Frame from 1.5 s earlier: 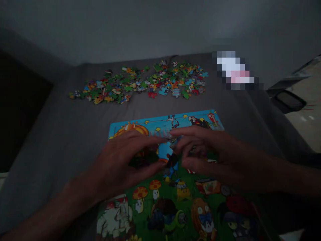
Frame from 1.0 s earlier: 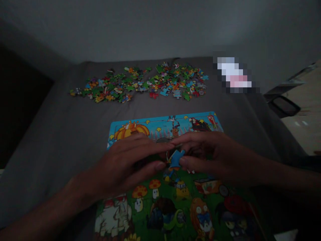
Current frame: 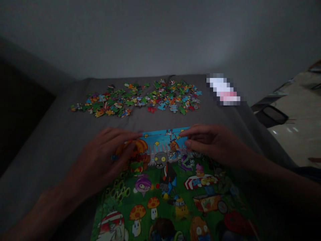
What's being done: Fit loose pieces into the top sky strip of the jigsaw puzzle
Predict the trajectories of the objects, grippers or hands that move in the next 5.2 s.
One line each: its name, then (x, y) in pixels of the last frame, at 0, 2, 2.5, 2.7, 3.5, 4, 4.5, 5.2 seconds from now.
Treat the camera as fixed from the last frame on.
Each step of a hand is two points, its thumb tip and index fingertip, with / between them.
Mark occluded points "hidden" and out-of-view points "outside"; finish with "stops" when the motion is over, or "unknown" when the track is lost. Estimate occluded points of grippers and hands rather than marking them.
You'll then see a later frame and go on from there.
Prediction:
light blue puzzle piece: (182, 143) (180, 146) (180, 147) (180, 147) (182, 139) (194, 125) (199, 128) (193, 132)
left hand: (134, 146)/(141, 135) (130, 148)/(140, 134) (128, 149)/(138, 134) (129, 150)/(139, 134) (125, 146)/(136, 128) (124, 144)/(134, 128) (123, 143)/(133, 126) (123, 145)/(136, 128)
right hand: (184, 145)/(177, 140) (186, 149)/(177, 144) (185, 150)/(176, 144) (185, 150)/(176, 144) (189, 141)/(178, 135) (201, 125)/(191, 121) (204, 128)/(195, 125) (200, 133)/(190, 130)

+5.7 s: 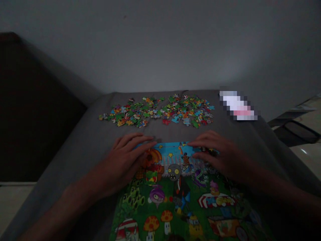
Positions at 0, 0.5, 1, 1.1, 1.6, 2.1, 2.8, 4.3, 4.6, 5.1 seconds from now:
light blue puzzle piece: (188, 151) (162, 149) (159, 151) (159, 150) (160, 148) (160, 149) (160, 149) (163, 145) stops
left hand: (144, 154)/(157, 144) (146, 155)/(158, 144) (149, 161)/(157, 145) (149, 163)/(157, 146) (149, 162)/(156, 146) (149, 162)/(156, 145) (147, 158)/(157, 146) (150, 165)/(160, 154) (152, 167)/(163, 153) (149, 164)/(159, 148)
right hand: (193, 152)/(187, 146) (166, 151)/(159, 144) (165, 153)/(159, 150) (166, 153)/(159, 150) (168, 150)/(162, 148) (165, 151)/(162, 148) (168, 152)/(164, 149) (177, 156)/(170, 147) (196, 160)/(184, 154) (193, 162)/(183, 157)

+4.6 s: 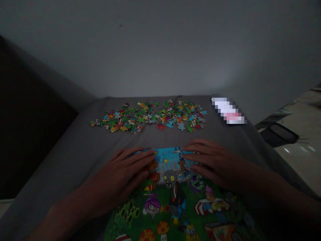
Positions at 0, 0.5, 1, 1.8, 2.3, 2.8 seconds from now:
red puzzle piece: (198, 127) (198, 127) (198, 127) (197, 127) (188, 165) (199, 203)
left hand: (147, 175)/(159, 159) (144, 172)/(155, 155) (139, 171)/(150, 151) (139, 169)/(151, 150) (138, 170)/(151, 151) (137, 170)/(150, 154)
right hand: (191, 165)/(180, 160) (188, 168)/(179, 163) (203, 132)/(196, 125) (202, 135)/(197, 129) (195, 168)/(191, 164) (208, 199)/(197, 203)

